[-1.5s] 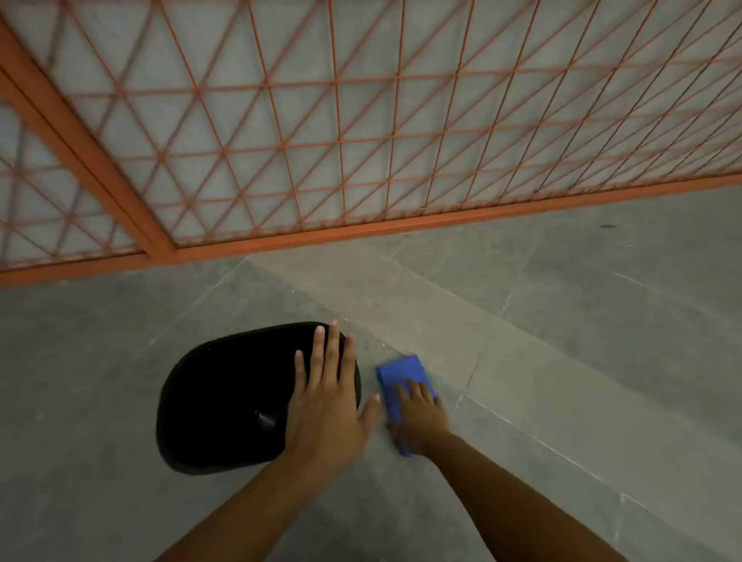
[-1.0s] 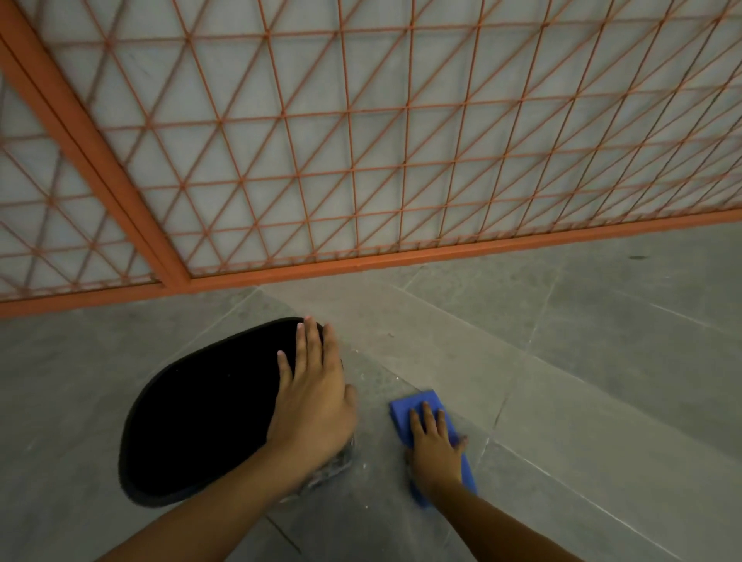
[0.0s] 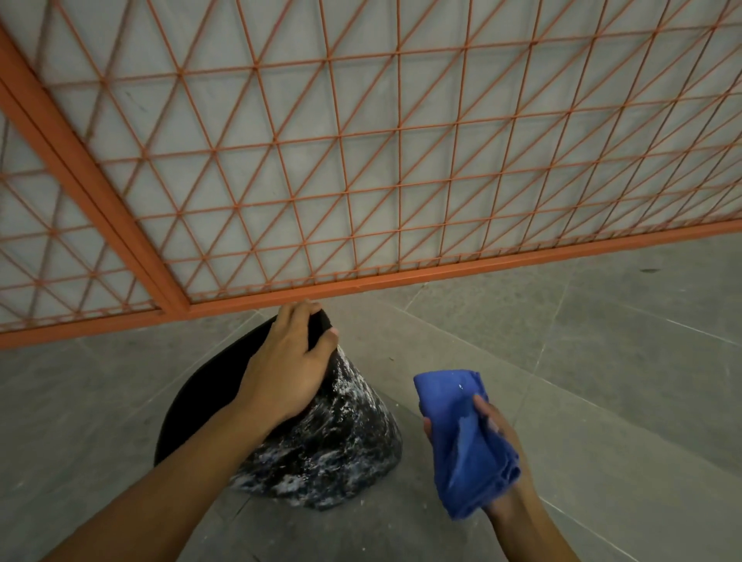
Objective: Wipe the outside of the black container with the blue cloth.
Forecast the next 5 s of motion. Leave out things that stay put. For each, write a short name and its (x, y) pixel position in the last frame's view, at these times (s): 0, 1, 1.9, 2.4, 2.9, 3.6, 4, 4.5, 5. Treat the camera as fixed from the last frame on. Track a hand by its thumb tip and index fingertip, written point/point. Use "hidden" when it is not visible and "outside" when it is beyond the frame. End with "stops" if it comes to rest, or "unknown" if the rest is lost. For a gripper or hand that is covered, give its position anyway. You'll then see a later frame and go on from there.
black plastic bin: (282, 415) (257, 416) (251, 427) (247, 430) (247, 435) (237, 436) (238, 440) (236, 441) (241, 437)
blue cloth: (466, 440) (305, 407) (302, 423) (288, 434) (300, 449) (283, 450) (279, 458) (281, 464) (313, 460)
left hand: (333, 321)/(323, 298) (292, 326)/(284, 285) (290, 355)/(286, 299) (278, 359)/(279, 298) (265, 381)/(268, 309) (280, 380)/(270, 306) (272, 377)/(266, 304) (271, 381)/(262, 308) (271, 373)/(266, 310)
right hand: (459, 390)/(445, 400) (302, 369)/(312, 333) (294, 389)/(306, 346) (276, 419)/(286, 372) (291, 418)/(299, 373) (269, 445)/(284, 399) (273, 416)/(283, 375) (279, 432)/(284, 380) (307, 440)/(325, 392)

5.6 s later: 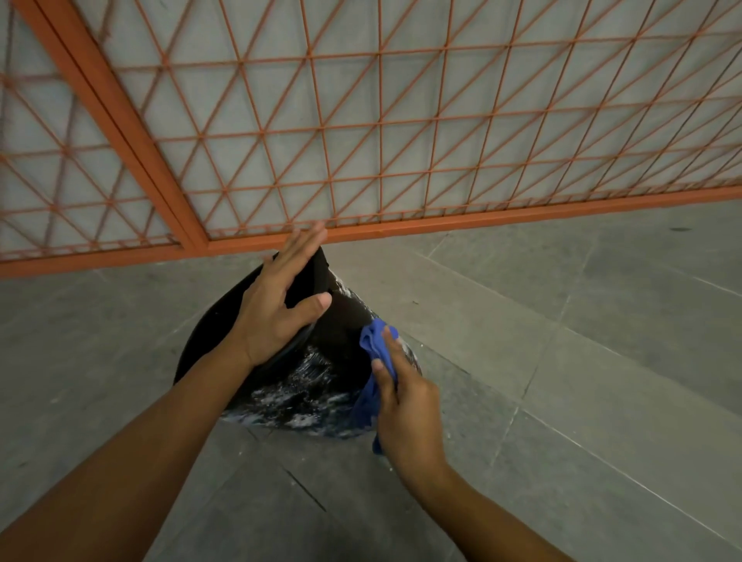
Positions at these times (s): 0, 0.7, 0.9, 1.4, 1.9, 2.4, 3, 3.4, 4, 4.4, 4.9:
blue cloth: (371, 380) (350, 370) (371, 393) (364, 390) (383, 376) (380, 395) (388, 397) (403, 396) (393, 399) (408, 401) (403, 391)
left hand: (333, 286)/(316, 223) (323, 286)/(315, 226) (314, 280)/(310, 224) (314, 279)/(307, 225) (311, 283)/(307, 226) (317, 279)/(306, 227) (314, 278)/(307, 227) (322, 282)/(318, 226) (305, 278)/(302, 230) stops
right hand: (371, 357)/(384, 316) (346, 361)/(362, 313) (375, 360)/(393, 318) (373, 346)/(375, 314) (386, 358)/(392, 325) (393, 347)/(390, 324) (397, 352)/(395, 331) (413, 352)/(407, 344) (403, 352)/(396, 347) (416, 358)/(409, 360) (390, 368)/(401, 335)

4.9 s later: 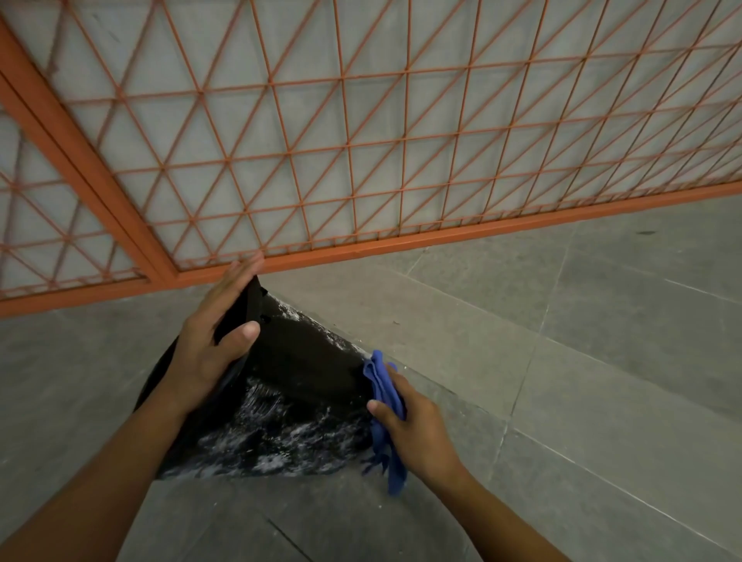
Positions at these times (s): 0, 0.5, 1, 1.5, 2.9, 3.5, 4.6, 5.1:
black plastic bin: (261, 390) (259, 388) (269, 390) (264, 391) (257, 394) (262, 387) (249, 405) (250, 399)
blue cloth: (386, 422) (486, 392) (313, 377) (325, 383) (311, 382) (297, 389) (322, 420) (324, 406)
left hand: (265, 311)/(266, 259) (260, 312)/(259, 259) (280, 322)/(279, 259) (278, 324)/(275, 261) (285, 329)/(281, 261) (261, 326)/(260, 257) (276, 350)/(266, 277) (266, 328)/(256, 267)
right hand: (371, 399)/(381, 361) (455, 369)/(441, 390) (311, 370)/(303, 312) (302, 339)/(304, 300) (306, 332)/(292, 292) (290, 384)/(285, 341) (314, 374)/(309, 330) (322, 362)/(313, 326)

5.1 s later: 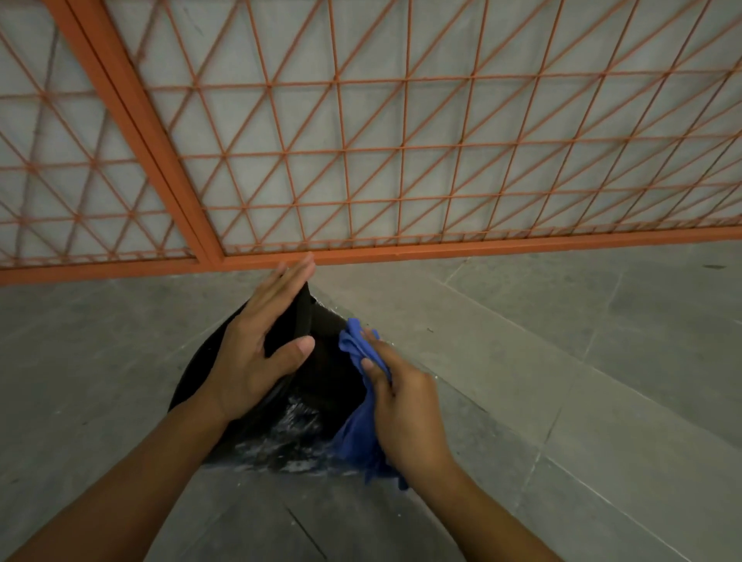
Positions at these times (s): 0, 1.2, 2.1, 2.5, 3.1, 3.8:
blue cloth: (363, 406) (363, 410) (387, 431) (371, 414) (384, 437) (398, 437)
right hand: (364, 361)/(358, 324) (371, 369)/(364, 328) (388, 388)/(385, 353) (371, 364)/(365, 331) (387, 384)/(385, 351) (403, 381)/(396, 355)

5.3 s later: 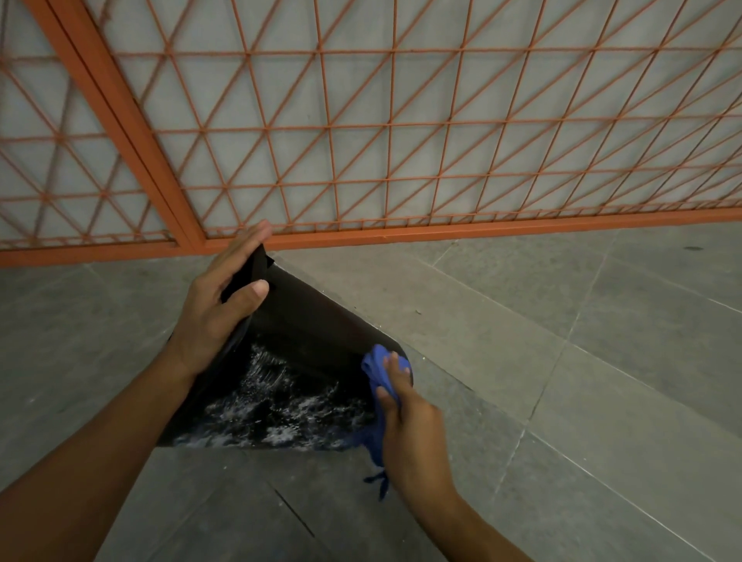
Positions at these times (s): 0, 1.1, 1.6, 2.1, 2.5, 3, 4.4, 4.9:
blue cloth: (379, 406) (407, 409) (397, 405) (403, 403) (373, 390) (373, 383) (374, 391) (369, 409)
left hand: (274, 280)/(276, 228) (288, 298)/(286, 243) (288, 295)/(286, 240) (293, 297)/(295, 243) (308, 296)/(311, 242) (302, 284)/(303, 229) (313, 290)/(311, 232) (308, 293)/(308, 238)
right hand: (382, 385)/(387, 342) (405, 361)/(394, 344) (399, 355)/(391, 337) (399, 356)/(389, 340) (373, 343)/(365, 315) (369, 333)/(358, 309) (375, 340)/(368, 315) (373, 367)/(370, 326)

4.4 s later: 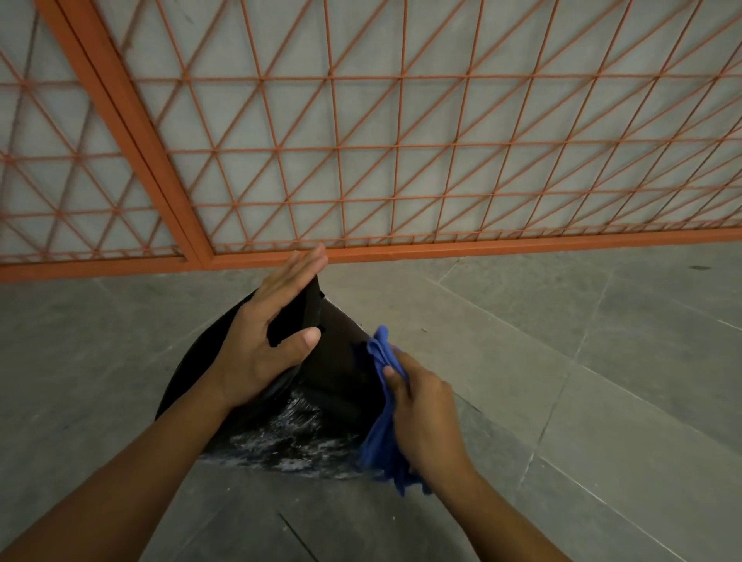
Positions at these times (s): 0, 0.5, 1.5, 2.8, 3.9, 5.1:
black plastic bin: (292, 388) (293, 389) (303, 387) (306, 365) (307, 364) (300, 361)
blue cloth: (384, 414) (379, 433) (427, 448) (352, 366) (354, 387) (374, 383)
left hand: (327, 314)/(323, 254) (322, 318)/(321, 261) (337, 319)/(350, 285) (322, 302)/(325, 251) (328, 303)/(333, 246) (318, 295)/(326, 246)
right hand: (385, 362)/(377, 336) (383, 389)/(380, 348) (442, 399)/(426, 410) (345, 316)/(339, 272) (354, 352)/(348, 302) (375, 335)/(365, 300)

